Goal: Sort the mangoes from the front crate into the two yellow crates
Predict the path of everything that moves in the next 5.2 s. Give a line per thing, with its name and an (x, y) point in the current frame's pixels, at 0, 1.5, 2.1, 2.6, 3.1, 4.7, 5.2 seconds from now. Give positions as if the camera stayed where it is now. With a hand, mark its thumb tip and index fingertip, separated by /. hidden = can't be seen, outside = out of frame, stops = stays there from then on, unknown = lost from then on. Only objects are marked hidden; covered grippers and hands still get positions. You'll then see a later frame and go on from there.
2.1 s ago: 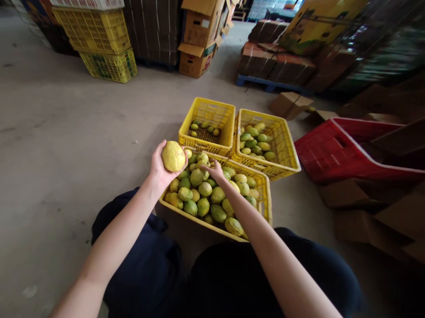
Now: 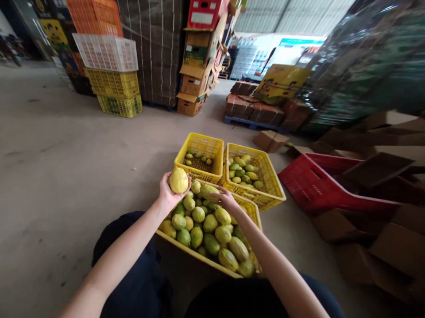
yellow mango: (179, 180) (221, 194) (222, 193) (222, 196) (216, 196) (218, 204) (207, 194)
large green mango: (209, 193) (244, 202) (243, 200) (244, 203) hidden (236, 205) (234, 203)
left hand: (173, 172)/(182, 170) (219, 181)/(224, 177) (216, 182)/(226, 179) (211, 187)/(217, 180) (213, 184)/(226, 183) (224, 188)/(218, 188) (204, 180)/(212, 184)
right hand: (210, 194)/(214, 189) (256, 191)/(244, 187) (257, 191)/(246, 190) (251, 201)/(253, 193) unknown

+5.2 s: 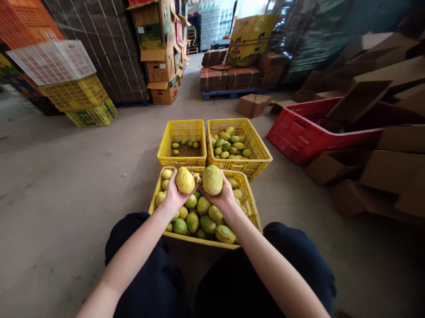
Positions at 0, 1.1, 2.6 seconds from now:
yellow mango: (185, 180) (184, 171) (172, 173)
large green mango: (212, 180) (213, 176) (193, 138)
left hand: (178, 168)/(186, 169) (178, 163)/(185, 156) (163, 167)/(168, 162)
right hand: (217, 167)/(210, 170) (218, 168)/(212, 164) (206, 139)/(199, 139)

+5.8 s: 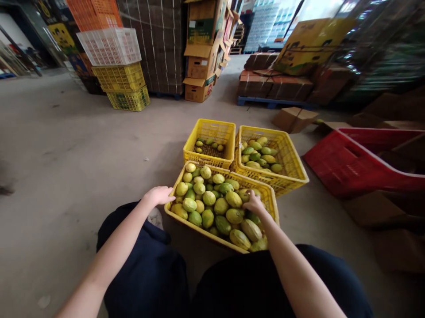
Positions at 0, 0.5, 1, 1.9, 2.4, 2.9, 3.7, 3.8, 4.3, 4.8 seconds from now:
yellow-green mango: (244, 195) (244, 196) (293, 180) (288, 186) (273, 186) (265, 178) (257, 181) (257, 181) (252, 184) (259, 182)
pale yellow oval mango: hidden hidden hidden hidden (224, 173) (215, 165) (231, 175) (231, 174) (230, 173) (234, 179)
left hand: (175, 198)/(171, 191) (187, 189)/(181, 187) (203, 203)/(201, 199) (214, 216)/(228, 207) (217, 158)/(233, 173) (212, 157)/(225, 158) (227, 161)/(238, 159) (226, 161)/(238, 158) (224, 162)/(238, 156) (231, 167)/(238, 164)
right hand: (244, 207)/(245, 194) (242, 204)/(243, 192) (306, 167)/(286, 166) (300, 174)/(286, 172) (280, 173)/(271, 173) (274, 170)/(267, 165) (268, 171)/(265, 167) (267, 171)/(264, 167) (261, 174)/(259, 168) (269, 171)/(263, 170)

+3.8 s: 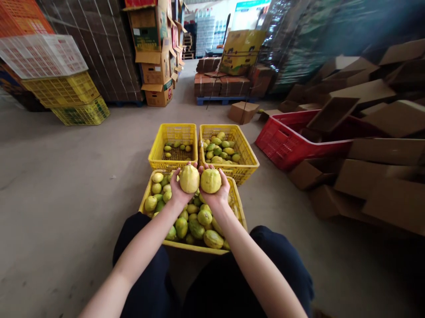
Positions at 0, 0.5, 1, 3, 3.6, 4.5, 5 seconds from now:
yellow-green mango: (211, 180) (207, 184) (211, 182) (194, 183) (203, 184) (208, 182) (209, 188)
pale yellow oval mango: (189, 178) (187, 177) (191, 183) (175, 186) (183, 182) (187, 180) (182, 186)
left hand: (181, 167)/(193, 161) (179, 168)/(192, 159) (186, 171)/(192, 168) (168, 171)/(176, 168) (176, 172)/(180, 163) (182, 170)/(185, 161) (176, 162)/(178, 174)
right hand: (217, 169)/(214, 166) (213, 172)/(210, 168) (217, 169)/(213, 169) (193, 180)/(195, 175) (211, 173)/(203, 175) (216, 172)/(208, 170) (216, 174)/(210, 174)

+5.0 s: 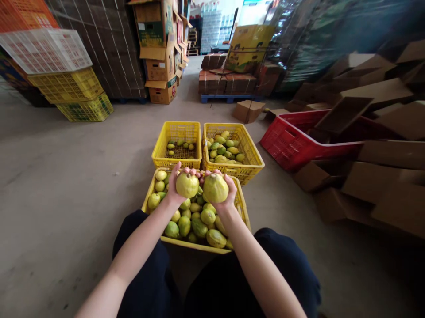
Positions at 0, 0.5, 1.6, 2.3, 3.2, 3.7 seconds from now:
yellow-green mango: (215, 188) (218, 208) (204, 182) (207, 175) (210, 191) (205, 181)
pale yellow oval mango: (187, 185) (179, 201) (183, 177) (182, 175) (180, 189) (182, 177)
left hand: (181, 161)/(183, 173) (181, 164)/(179, 196) (171, 172)/(178, 168) (176, 170)/(180, 167) (180, 170)/(177, 178) (174, 173)/(180, 168)
right hand: (223, 174)/(216, 173) (225, 197)/(218, 201) (211, 175)/(209, 176) (214, 171)/(209, 169) (209, 175)/(208, 177) (213, 176)/(211, 175)

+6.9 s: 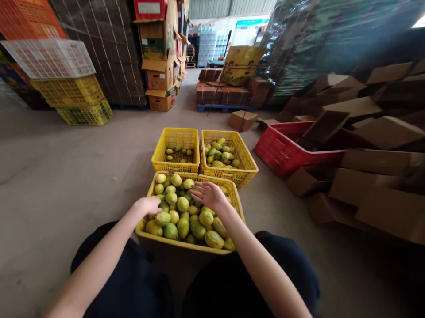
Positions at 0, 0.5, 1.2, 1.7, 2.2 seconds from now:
mottled yellow-green mango: hidden (172, 198) (179, 181) (161, 178) (137, 177)
left hand: (165, 211)/(162, 208) (176, 206)/(173, 198) (180, 179)/(178, 176) (153, 167)/(163, 166) (127, 170)/(135, 164)
right hand: (201, 185)/(197, 182) (212, 179)/(207, 173) (233, 174)/(232, 168) (215, 180)/(214, 174) (186, 187)/(186, 185)

